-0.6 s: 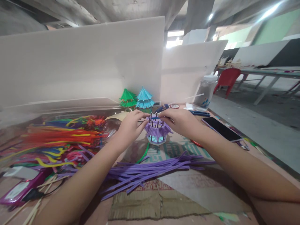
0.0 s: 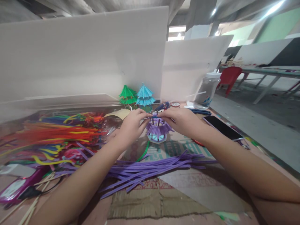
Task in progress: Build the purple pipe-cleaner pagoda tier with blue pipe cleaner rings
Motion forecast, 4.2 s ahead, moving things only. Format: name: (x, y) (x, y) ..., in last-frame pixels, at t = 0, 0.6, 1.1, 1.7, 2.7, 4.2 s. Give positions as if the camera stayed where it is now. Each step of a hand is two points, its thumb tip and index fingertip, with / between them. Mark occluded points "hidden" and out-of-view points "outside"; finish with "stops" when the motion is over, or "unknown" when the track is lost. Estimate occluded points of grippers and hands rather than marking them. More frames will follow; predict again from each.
long blue pipe cleaner: (156, 116) (156, 116) (156, 118) (158, 119) (157, 119) (208, 106)
left hand: (149, 120)/(152, 117) (151, 120)/(154, 116) (153, 123)/(153, 122) (153, 122)/(154, 117) (152, 122)/(154, 118) (161, 123)/(161, 122)
right hand: (164, 117)/(157, 117) (164, 117)/(158, 118) (164, 118)/(159, 119) (164, 118)/(160, 118) (162, 117)/(160, 119) (163, 120)/(162, 123)

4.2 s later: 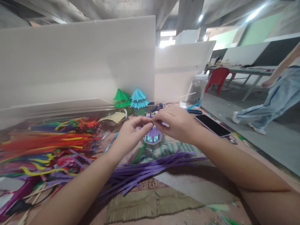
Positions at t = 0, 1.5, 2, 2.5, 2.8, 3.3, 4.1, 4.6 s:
scissors with red and yellow handles: hidden (193, 136) (182, 147) stops
long blue pipe cleaner: (194, 106) (147, 98) (170, 125) (171, 124) (173, 124) (167, 117) (167, 129) (167, 129)
left hand: (153, 124)/(154, 124) (138, 109)/(136, 113) (157, 129)/(157, 131) (160, 133)/(159, 135) (160, 134)/(160, 136) (162, 133)/(160, 135) (135, 113)/(135, 113) unknown
right hand: (154, 121)/(154, 124) (186, 139)/(183, 129) (178, 153)/(168, 144) (178, 152)/(166, 141) (178, 153)/(166, 142) (175, 153)/(169, 142) (187, 149)/(177, 143) (165, 113)/(165, 106)

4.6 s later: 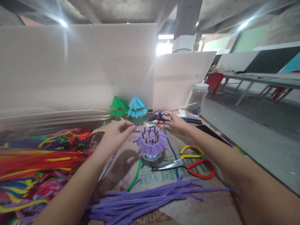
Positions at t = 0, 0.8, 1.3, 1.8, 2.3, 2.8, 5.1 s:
blue hot glue gun: (158, 117) (175, 105) (181, 124) (180, 130) (178, 131) (178, 130) (160, 116)
right hand: (164, 123)/(165, 115) (168, 114)/(168, 114) (175, 133)/(173, 134) (170, 139)/(173, 137) (168, 140)/(166, 135) (167, 141)/(164, 134) (159, 117)/(159, 117)

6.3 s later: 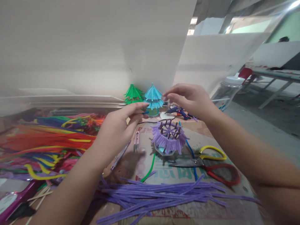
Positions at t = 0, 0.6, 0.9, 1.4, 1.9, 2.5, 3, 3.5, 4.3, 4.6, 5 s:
short blue pipe cleaner piece: (146, 112) (177, 128) (175, 130) (172, 131) (172, 132) (172, 133) (174, 133) (174, 133) (170, 132) stops
left hand: (141, 116)/(148, 105) (166, 132)/(168, 122) (167, 138)/(166, 128) (168, 136)/(167, 136) (168, 136)/(167, 137) (168, 137)/(166, 136) (161, 130)/(163, 122) (158, 130)/(164, 128) (168, 138)/(166, 136) stops
right hand: (165, 95)/(161, 97) (184, 129)/(179, 129) (182, 128)/(179, 131) (178, 130)/(179, 132) (178, 130)/(178, 133) (182, 126)/(179, 125) (181, 131)/(179, 129) (181, 132)/(179, 130) (177, 133)/(173, 132) (178, 132)/(175, 133) (178, 133)/(176, 135)

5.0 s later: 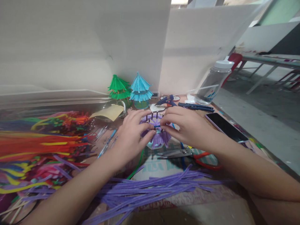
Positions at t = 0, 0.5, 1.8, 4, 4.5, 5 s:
blue hot glue gun: (165, 101) (165, 101) (168, 101) hidden hidden (198, 121)
left hand: (154, 131)/(154, 129) (154, 131)/(154, 130) (156, 117)/(158, 115) (159, 124)/(160, 123) stops
right hand: (163, 125)/(162, 128) (175, 113)/(173, 114) (166, 106)/(167, 103) unknown

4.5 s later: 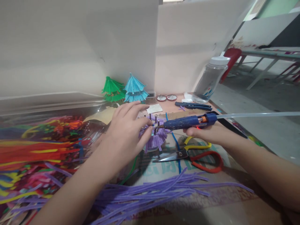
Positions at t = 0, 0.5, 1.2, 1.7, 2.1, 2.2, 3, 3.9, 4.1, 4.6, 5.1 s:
blue hot glue gun: hidden (190, 123) (167, 95) (161, 103) stops
left hand: (150, 127)/(151, 125) (150, 126)/(150, 126) (140, 118)/(143, 116) (142, 119)/(145, 116) (149, 124)/(150, 122) (149, 124)/(150, 122) (150, 127)/(150, 127) (150, 127)/(150, 128) (150, 127)/(149, 128) (146, 125)/(150, 123) (143, 122)/(146, 117)

